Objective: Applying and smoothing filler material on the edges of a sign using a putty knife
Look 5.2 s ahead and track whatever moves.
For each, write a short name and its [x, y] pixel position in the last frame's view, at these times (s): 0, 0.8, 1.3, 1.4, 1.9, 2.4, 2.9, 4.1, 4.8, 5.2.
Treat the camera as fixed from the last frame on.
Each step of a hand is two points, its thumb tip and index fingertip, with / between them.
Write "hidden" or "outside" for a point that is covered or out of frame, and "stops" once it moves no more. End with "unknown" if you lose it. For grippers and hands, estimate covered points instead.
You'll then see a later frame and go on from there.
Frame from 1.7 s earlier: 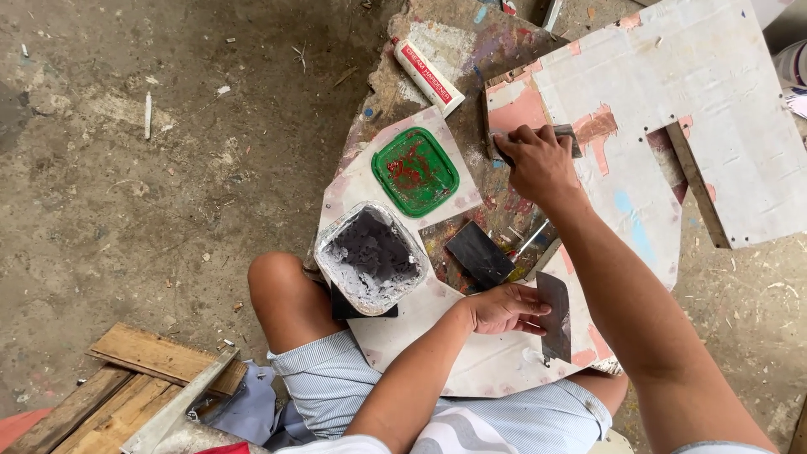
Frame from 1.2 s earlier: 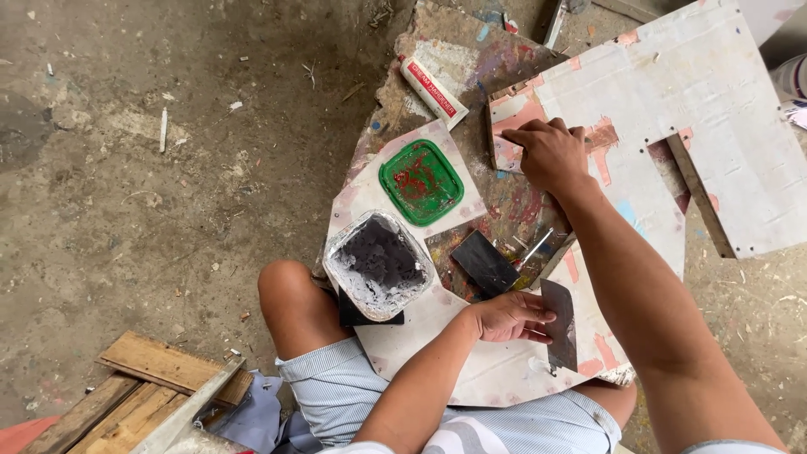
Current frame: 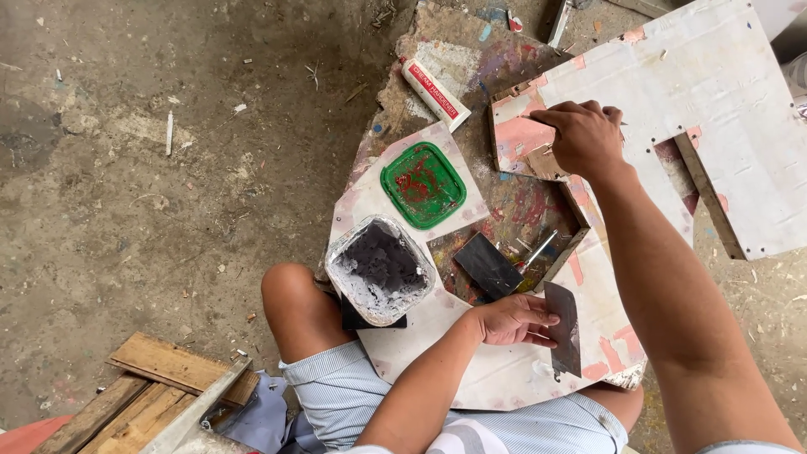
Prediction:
wide dark rectangular metal scraper: [580, 122] [666, 355] [671, 379] [651, 389] [731, 440] [641, 400] [670, 401] [763, 351] [619, 163] [610, 160]
narrow steel blade with hooked tip: [564, 329] [559, 323] [606, 348] [602, 340] [588, 293] [617, 311] [654, 362] [570, 313] [577, 310] [578, 309]
left hand: [558, 321]/[566, 312] [557, 303]/[560, 299] [604, 325]/[581, 343] [591, 318]/[587, 321] [568, 279]/[561, 280] [615, 319]/[609, 323] [655, 374]/[636, 372] [580, 292]/[562, 293] [588, 289]/[569, 293] [587, 288]/[570, 292]
right hand: [561, 127]/[533, 118] [678, 373]/[696, 339] [703, 380]/[669, 334] [676, 372]/[636, 362] outside/[756, 426] [661, 385]/[674, 367] [691, 383]/[712, 370] [793, 364]/outside [600, 174]/[569, 171] [582, 175]/[559, 171]

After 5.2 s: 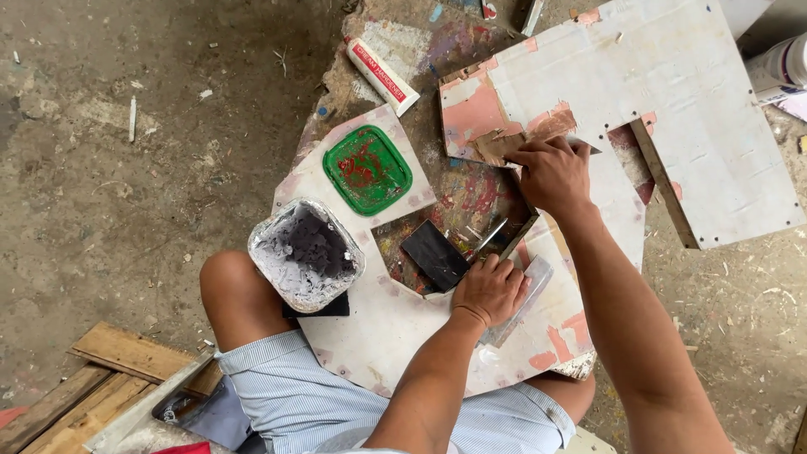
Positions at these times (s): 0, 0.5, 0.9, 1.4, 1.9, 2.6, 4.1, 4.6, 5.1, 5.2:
wide dark rectangular metal scraper: [555, 148] [556, 155] [564, 146] [583, 147] [638, 175] [619, 149] [653, 133] [657, 122] [672, 125] [670, 121]
right hand: [527, 163]/[506, 159] [528, 178]/[509, 172] [549, 163]/[527, 167] [568, 165]/[539, 169] [640, 162]/[636, 136] [619, 148]/[616, 146] [633, 144]/[605, 138] [627, 127]/[606, 122] [636, 133]/[619, 123] [654, 140]/[619, 118]

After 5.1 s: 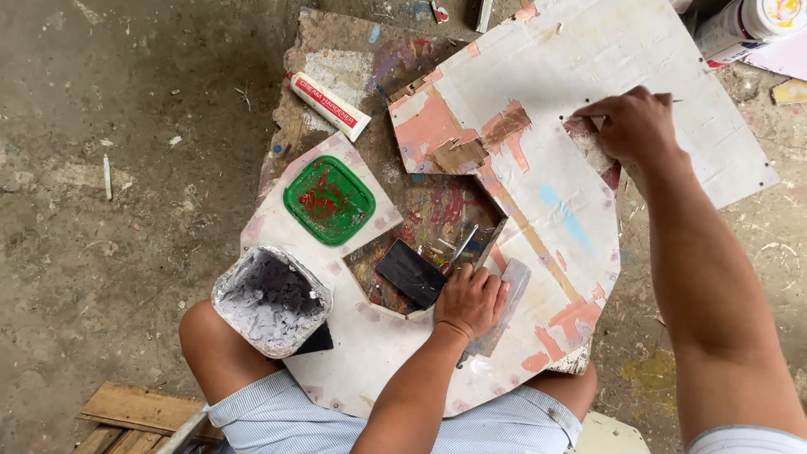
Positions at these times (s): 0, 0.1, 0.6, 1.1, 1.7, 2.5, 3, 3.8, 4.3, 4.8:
wide dark rectangular metal scraper: [624, 108] [622, 104] [605, 101] [610, 116] [599, 124] [606, 103] [615, 116] [615, 95] [594, 111] [625, 122]
right hand: [591, 121]/[573, 113] [610, 125]/[573, 108] [591, 127]/[559, 115] [593, 141]/[564, 125] [577, 131]/[553, 122] [591, 118]/[558, 112] [603, 134]/[564, 127] [613, 103]/[597, 71] [593, 115]/[585, 87] [631, 120]/[623, 96]

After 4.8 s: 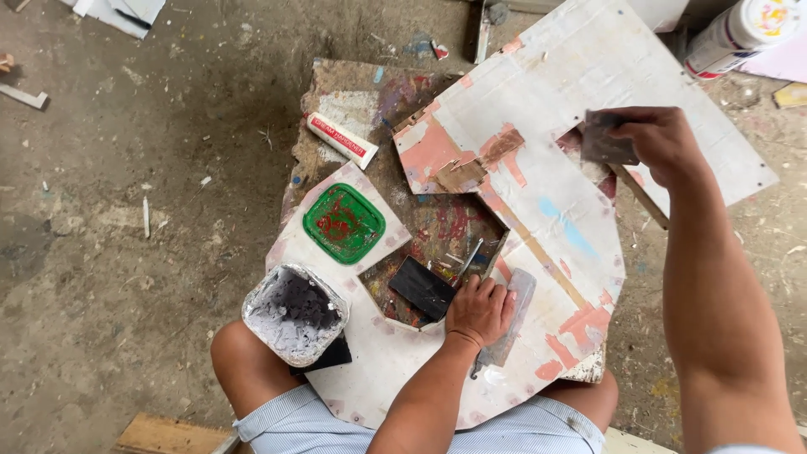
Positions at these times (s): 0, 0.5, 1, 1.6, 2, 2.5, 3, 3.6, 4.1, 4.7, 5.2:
wide dark rectangular metal scraper: [612, 136] [692, 385] [598, 357] [558, 363] [542, 403] [555, 420] [559, 330] [659, 397] [529, 379] [637, 395] outside
narrow steel blade with hooked tip: [508, 318] [508, 323] [501, 345] [504, 357] [496, 350] [479, 345] [564, 448] [455, 299] [483, 313] [460, 343] [411, 336]
left hand: [514, 294]/[499, 298] [510, 301]/[499, 305] [484, 325]/[483, 330] [493, 334]/[487, 346] [484, 322]/[478, 340] [462, 314]/[453, 333] [551, 396]/[530, 411] [427, 291]/[429, 289] [474, 315]/[474, 311] [450, 314]/[454, 319] [411, 301]/[421, 328]
right hand: [617, 133]/[607, 113] [717, 408]/[741, 373] [627, 362]/[622, 347] [569, 358]/[556, 352] [539, 398]/[516, 383] [569, 396]/[537, 428] [563, 292]/[533, 310] [696, 391]/[671, 374] [547, 355]/[553, 344] [680, 399]/[691, 371] outside

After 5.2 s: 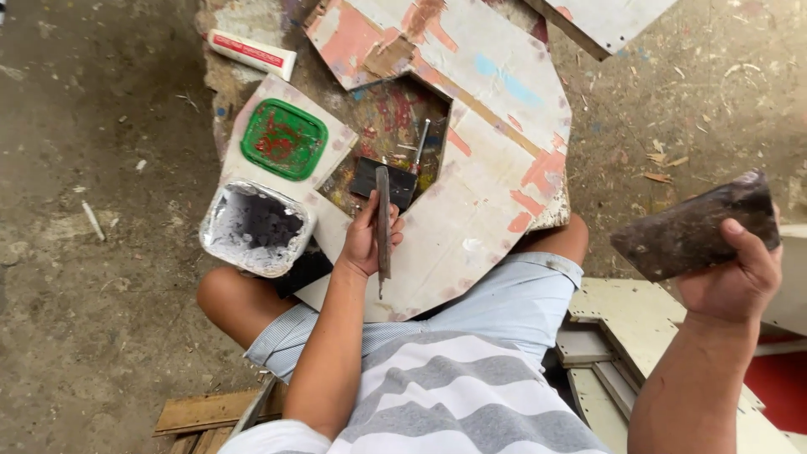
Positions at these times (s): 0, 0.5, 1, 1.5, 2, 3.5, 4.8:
wide dark rectangular metal scraper: [695, 230] [650, 230] [568, 234] [510, 211] [507, 204] [515, 200] [570, 195]
narrow steel blade with hooked tip: [383, 223] [386, 236] [387, 235] [388, 234] [388, 236] [386, 237] [381, 240]
left hand: [374, 191]/[390, 213] [385, 212]/[390, 228] [387, 211]/[395, 225] [387, 210]/[397, 224] [389, 211]/[399, 224] [389, 212]/[395, 227] [385, 216]/[386, 233]
right hand: [728, 226]/[741, 200] [652, 233]/[653, 199] [563, 238]/[547, 223] [511, 217]/[493, 203] [506, 210]/[485, 201] [503, 222]/[481, 210] [575, 201]/[545, 181]

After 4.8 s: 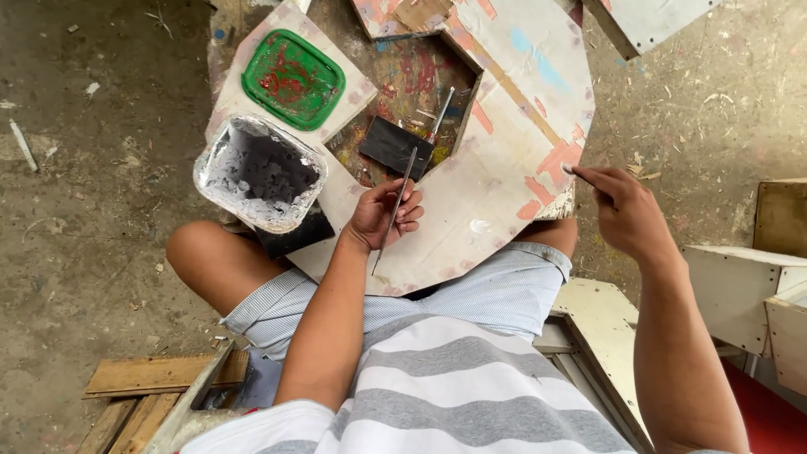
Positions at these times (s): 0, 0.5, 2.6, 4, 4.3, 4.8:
wide dark rectangular metal scraper: [598, 185] [579, 213] [547, 226] [574, 215] [550, 185] [525, 188]
narrow steel blade with hooked tip: [396, 207] [396, 206] [395, 206] [415, 209] [471, 194] [474, 207]
left hand: [403, 181]/[402, 199] [401, 181]/[403, 197] [398, 182]/[400, 199] [419, 185]/[427, 186] [457, 171]/[457, 174] [456, 165]/[450, 189]
right hand: [603, 192]/[574, 167] [560, 232]/[536, 206] [531, 244]/[517, 224] [573, 214]/[570, 182] [572, 181]/[579, 142] [528, 178]/[523, 142]

